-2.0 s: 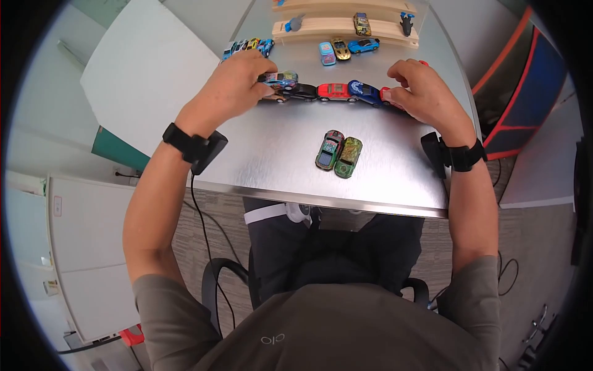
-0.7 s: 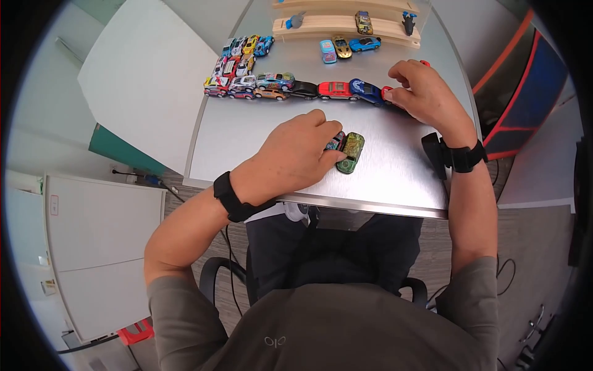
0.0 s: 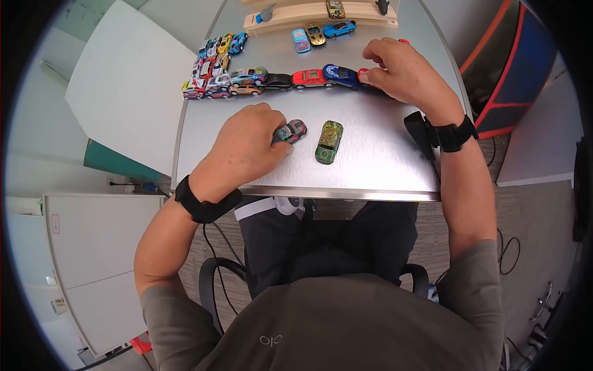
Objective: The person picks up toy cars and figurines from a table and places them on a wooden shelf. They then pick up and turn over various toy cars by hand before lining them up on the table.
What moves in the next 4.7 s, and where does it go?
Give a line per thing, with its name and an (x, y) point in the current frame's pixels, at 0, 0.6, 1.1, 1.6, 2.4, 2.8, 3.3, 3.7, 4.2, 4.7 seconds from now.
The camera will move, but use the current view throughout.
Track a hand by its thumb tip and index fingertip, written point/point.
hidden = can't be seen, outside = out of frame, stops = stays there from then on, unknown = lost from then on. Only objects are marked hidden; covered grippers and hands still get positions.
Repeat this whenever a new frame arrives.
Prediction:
green, gray and red toy car: (288, 134) (286, 70) stops
green camouflage toy car: (329, 142) (329, 142) (329, 142) (333, 139) (323, 61) stops
left hand: (279, 145)/(277, 126) (277, 74)/(281, 59) (279, 78)/(283, 61) (333, 153)/(326, 122) (314, 66)/(323, 49) (318, 69)/(329, 53) (324, 74)/(329, 55) (326, 77)/(329, 54) (236, 32)/(235, 22) (227, 60)/(218, 54)
right hand: (366, 72)/(371, 57) (364, 73)/(371, 57) (364, 74)/(370, 58) (365, 73)/(371, 57) (369, 67)/(373, 53) (367, 68)/(371, 53) (370, 66)/(374, 53) (370, 66)/(374, 54) (372, 64)/(376, 53) (380, 62)/(382, 54)

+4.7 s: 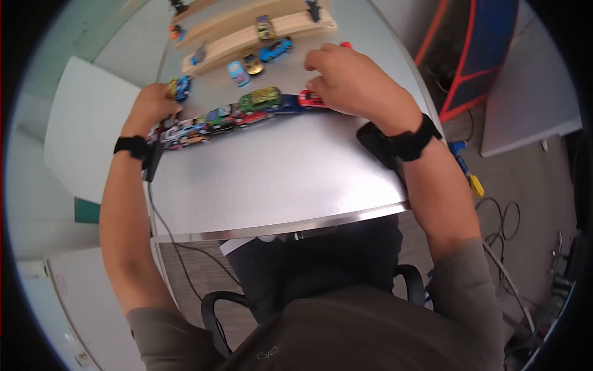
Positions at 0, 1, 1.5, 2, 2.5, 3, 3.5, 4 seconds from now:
white and yellow toy car: hidden hidden (172, 80) (311, 90) (313, 89) (307, 94) stops
left hand: (176, 108)/(167, 103) (172, 112)/(169, 100) (174, 87)/(173, 74) (301, 93)/(321, 72) (308, 92)/(324, 69) (312, 139)/(322, 121) (356, 174)/(353, 167) (351, 175)/(353, 164)
right hand: (316, 79)/(318, 69) (327, 66)/(327, 59) (320, 71)/(325, 63) (332, 64)/(325, 55) (333, 66)/(326, 59) (326, 67)/(325, 59) (320, 59)/(320, 54) (315, 60)/(314, 53)

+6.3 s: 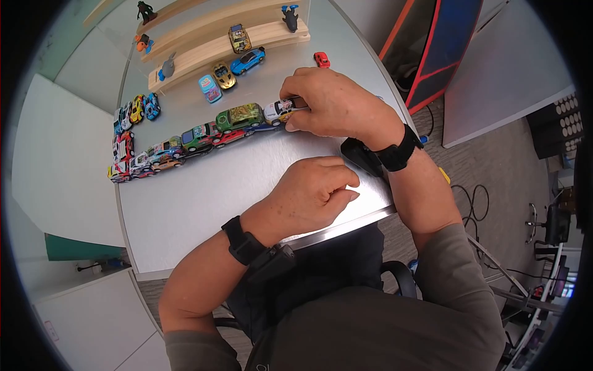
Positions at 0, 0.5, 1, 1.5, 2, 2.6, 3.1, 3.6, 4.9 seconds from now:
white and yellow toy car: (283, 111) (283, 112) (283, 112) (283, 112) (283, 111) (281, 81) (270, 88) (264, 88) (269, 80)
left hand: (353, 195)/(351, 188) (352, 194)/(351, 188) (353, 193)/(353, 188) (352, 193)/(352, 188) (351, 190)/(351, 184) (290, 122)/(293, 98) (264, 104)/(260, 81) (256, 92)/(253, 81) (251, 92)/(255, 70)

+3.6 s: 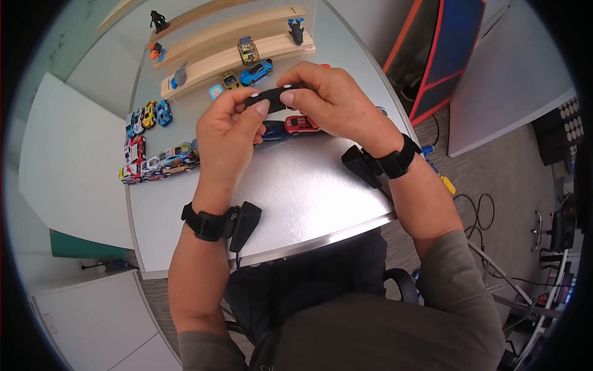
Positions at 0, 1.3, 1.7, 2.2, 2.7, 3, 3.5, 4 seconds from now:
white and yellow toy car: (271, 99) (275, 91) (276, 95) (276, 99) (279, 97) (286, 102) (283, 106) (280, 109)
left hand: (263, 103)/(260, 92) (258, 103)/(262, 82) (257, 102)/(265, 84) (251, 102)/(263, 88) (264, 107)/(263, 89) (270, 114)/(268, 96) (272, 118)/(268, 98) (280, 121)/(271, 96)
right hand: (285, 95)/(281, 89) (289, 95)/(285, 82) (289, 94)/(285, 84) (290, 91)/(287, 91) (285, 102)/(284, 89) (280, 108)/(280, 93) stops

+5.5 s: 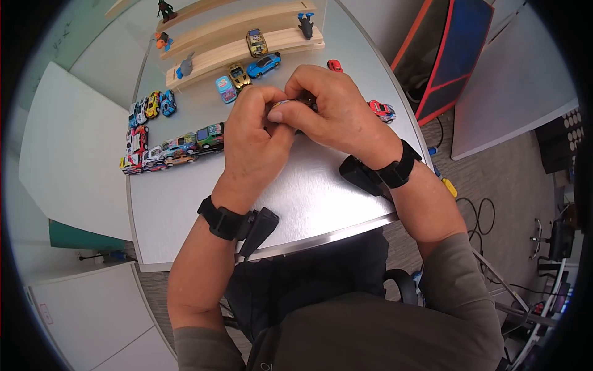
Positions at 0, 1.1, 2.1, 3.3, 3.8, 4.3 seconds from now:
white and yellow toy car: (290, 106) (272, 97) (279, 103) (283, 104) (274, 100) (281, 104)
left hand: (281, 114)/(278, 96) (279, 108)/(271, 83) (284, 114)/(279, 89) (284, 117)/(280, 92) (278, 111)/(273, 88) (288, 115)/(282, 92)
right hand: (278, 112)/(298, 104) (298, 92)/(287, 82) (286, 118)/(295, 94) (282, 120)/(296, 95) (296, 103)/(286, 89) (284, 116)/(295, 95)

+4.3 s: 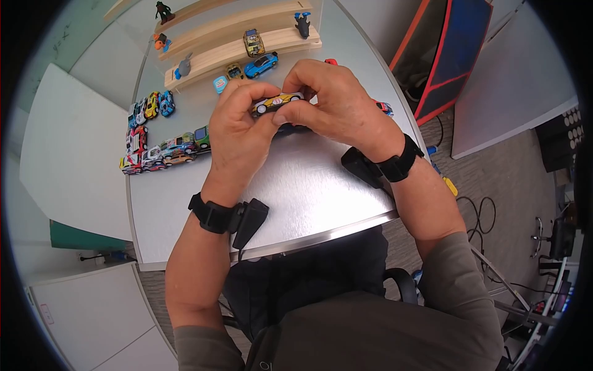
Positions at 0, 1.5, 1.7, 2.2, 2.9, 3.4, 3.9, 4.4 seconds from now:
left hand: (284, 114)/(277, 91) (281, 112)/(277, 91) (281, 114)/(278, 91) (275, 111)/(271, 88) (283, 114)/(279, 91) (275, 110)/(271, 89) stops
right hand: (280, 114)/(290, 94) (280, 112)/(290, 94) (277, 120)/(290, 94) (288, 107)/(282, 89) (282, 115)/(292, 96) (296, 102)/(281, 87) (282, 114)/(287, 92) (285, 118)/(283, 89)

